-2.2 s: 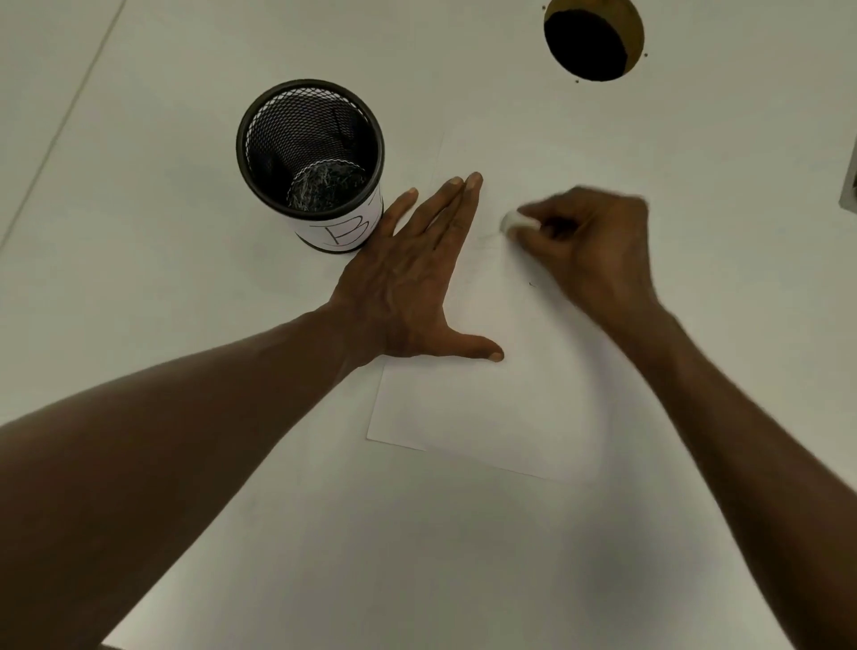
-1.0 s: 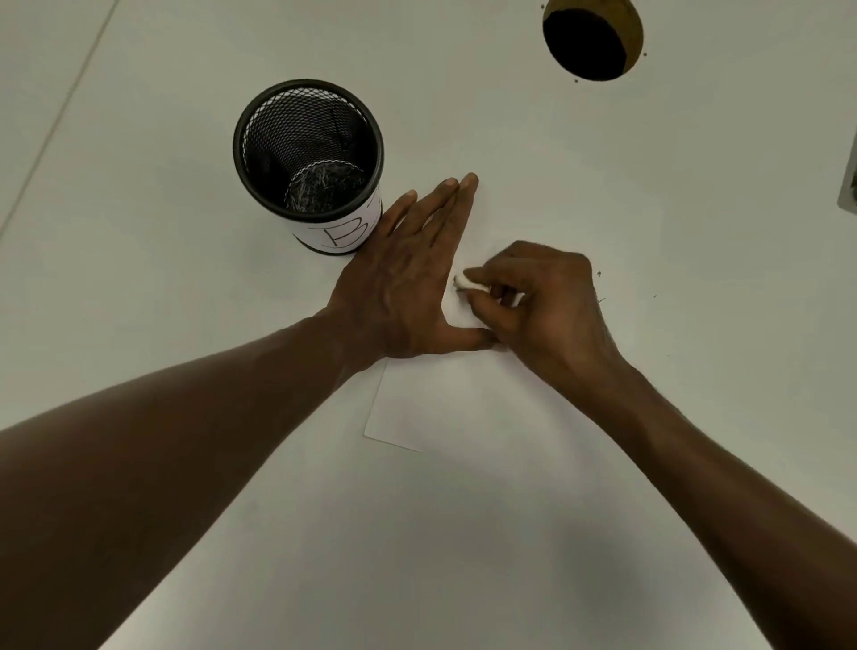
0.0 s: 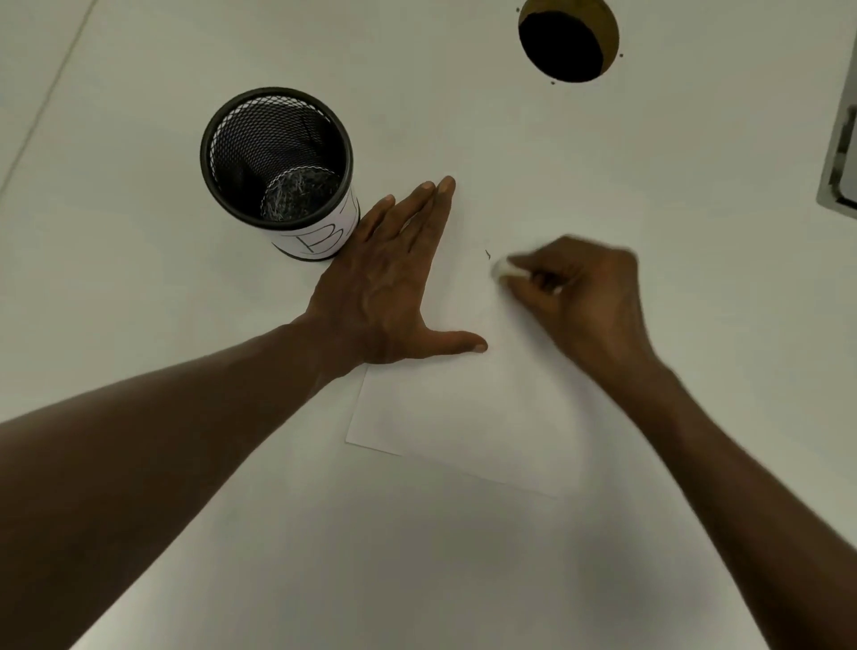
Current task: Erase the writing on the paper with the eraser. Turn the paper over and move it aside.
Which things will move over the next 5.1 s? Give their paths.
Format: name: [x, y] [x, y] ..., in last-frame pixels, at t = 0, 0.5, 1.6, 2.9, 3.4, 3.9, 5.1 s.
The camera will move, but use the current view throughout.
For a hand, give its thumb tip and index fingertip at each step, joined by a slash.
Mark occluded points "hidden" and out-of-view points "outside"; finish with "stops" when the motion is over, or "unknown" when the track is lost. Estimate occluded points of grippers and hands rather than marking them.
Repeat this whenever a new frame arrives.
small white eraser: [506, 271] [502, 302] [515, 276] [586, 253] hidden hidden [716, 347]
left hand: [488, 337]/[438, 180] [488, 341]/[441, 185] [484, 355]/[458, 209] [483, 338]/[455, 211] [464, 407]/[416, 292] [454, 401]/[416, 295] [443, 392]/[375, 315]
right hand: [507, 270]/[510, 260] [498, 305]/[501, 301] [511, 267]/[516, 265] [589, 253]/[589, 257] [560, 309]/[528, 307] [516, 315]/[510, 337] [568, 426]/[584, 380]

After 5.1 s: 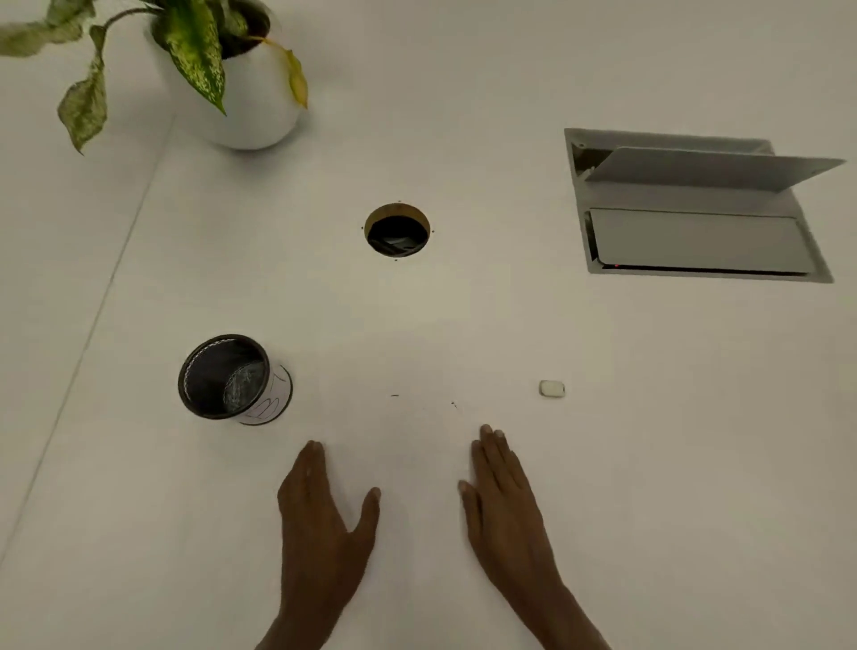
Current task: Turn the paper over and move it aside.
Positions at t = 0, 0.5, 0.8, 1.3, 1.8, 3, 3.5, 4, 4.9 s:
white sheet of paper: [408, 429] [408, 429] [408, 429] [402, 437] [423, 460] [282, 433] [263, 385] [446, 384] [478, 409]
left hand: [374, 486]/[315, 446] [374, 465]/[315, 459] [387, 465]/[329, 460] [359, 443]/[346, 465] [363, 446]/[367, 440] [202, 448]/[180, 422] [158, 389]/[159, 383] [381, 361]/[378, 371] [221, 472]/[93, 473]
right hand: [470, 480]/[478, 442] [456, 494]/[480, 443] [456, 495]/[480, 444] [457, 493]/[480, 445] [379, 447]/[386, 389] [461, 398]/[493, 362] [454, 442]/[487, 397] [330, 503]/[349, 446] [313, 508]/[337, 442]

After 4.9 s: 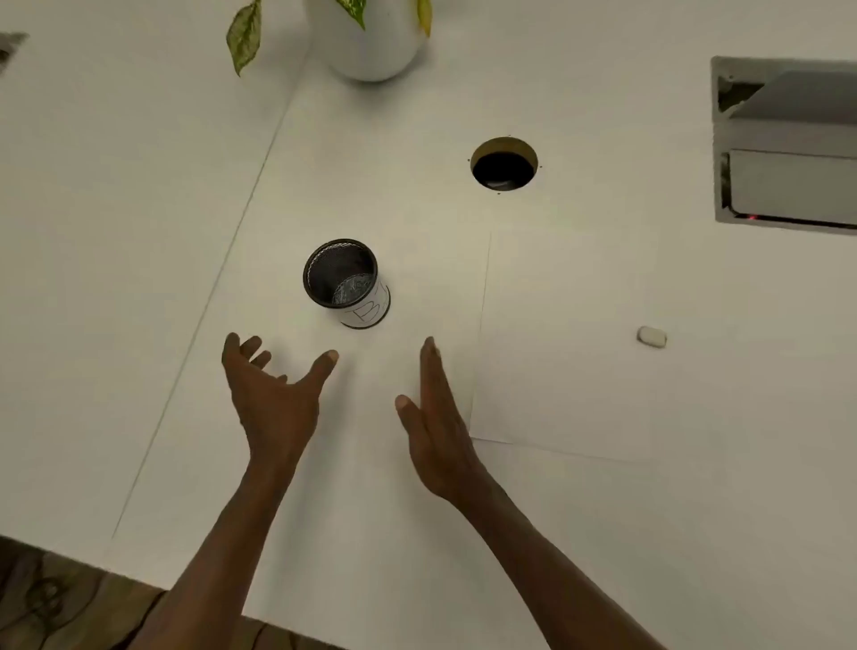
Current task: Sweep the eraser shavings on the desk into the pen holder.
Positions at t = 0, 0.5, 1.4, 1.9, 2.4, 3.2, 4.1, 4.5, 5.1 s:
black mesh pen holder: [347, 283] [345, 279] [136, 531] [162, 618] outside [250, 606] [246, 602] [238, 603] [237, 605]
left hand: [332, 352]/[239, 335] [386, 294]/[289, 262] [193, 549]/[86, 517] unknown
right hand: [404, 398]/[429, 349] [424, 467]/[451, 411] [356, 419]/[388, 363] unknown

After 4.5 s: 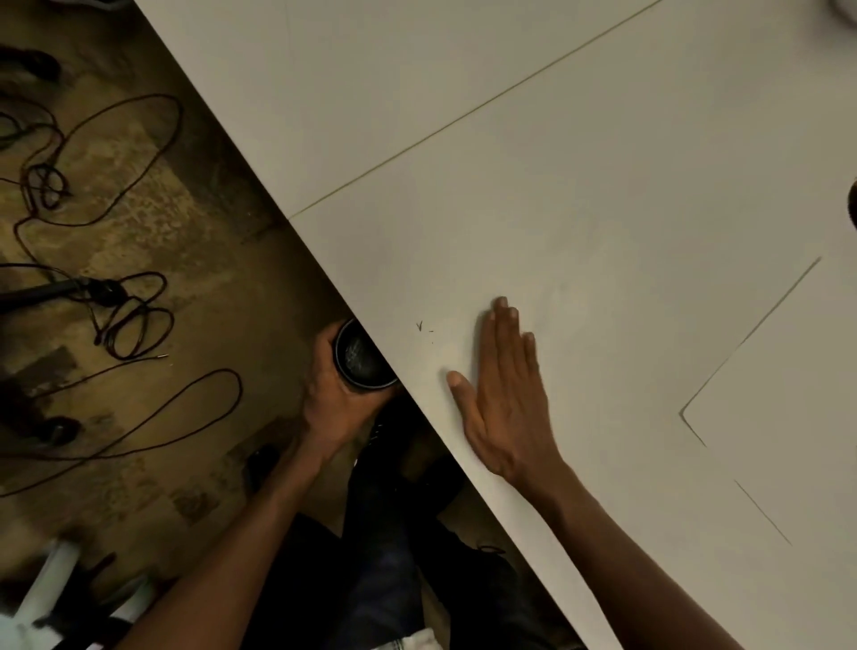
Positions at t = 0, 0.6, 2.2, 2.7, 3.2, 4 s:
black mesh pen holder: [364, 357] [357, 356] [341, 352] [464, 328] [653, 290] [791, 215]
left hand: [409, 389]/[349, 328] [393, 393]/[336, 329] [350, 377]/[322, 340] unknown
right hand: [455, 370]/[492, 311] [433, 381]/[453, 318] [331, 421]/[329, 363] unknown

